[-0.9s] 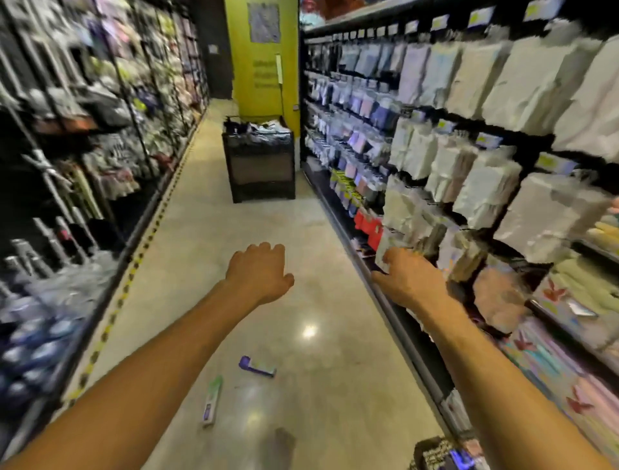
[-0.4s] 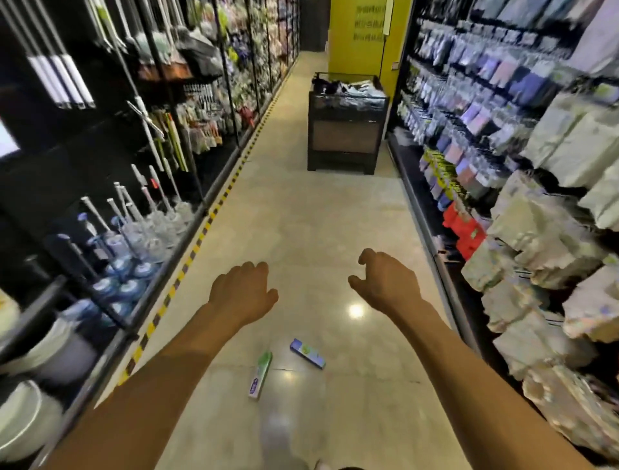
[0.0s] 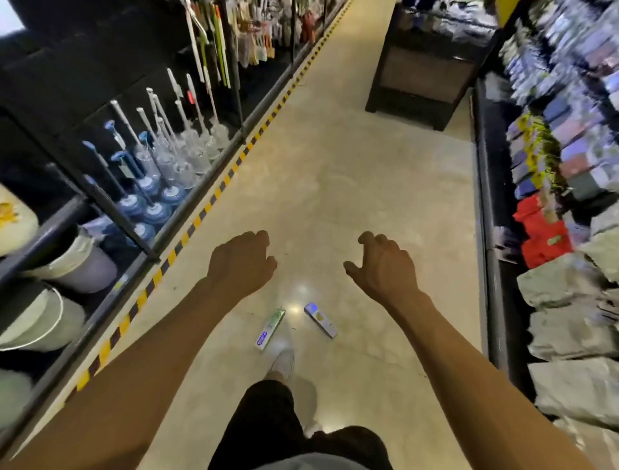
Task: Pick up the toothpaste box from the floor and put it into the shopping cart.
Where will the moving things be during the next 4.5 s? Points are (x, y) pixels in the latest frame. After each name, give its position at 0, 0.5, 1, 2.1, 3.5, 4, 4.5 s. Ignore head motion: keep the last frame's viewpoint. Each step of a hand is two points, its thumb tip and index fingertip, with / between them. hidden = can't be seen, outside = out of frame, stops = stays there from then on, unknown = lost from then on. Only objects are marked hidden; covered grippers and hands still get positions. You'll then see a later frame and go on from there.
green and white toothpaste box: (270, 329) (270, 329) (270, 329) (302, 248) outside hidden hidden
blue and white toothpaste box: (321, 320) (321, 320) (321, 320) (338, 258) outside hidden hidden
left hand: (275, 254)/(266, 241) (276, 263)/(270, 254) (280, 319)/(272, 310) (304, 255)/(294, 245) outside unknown
right hand: (344, 262)/(364, 243) (317, 270)/(326, 260) (306, 324)/(317, 310) (333, 263)/(343, 258) outside unknown

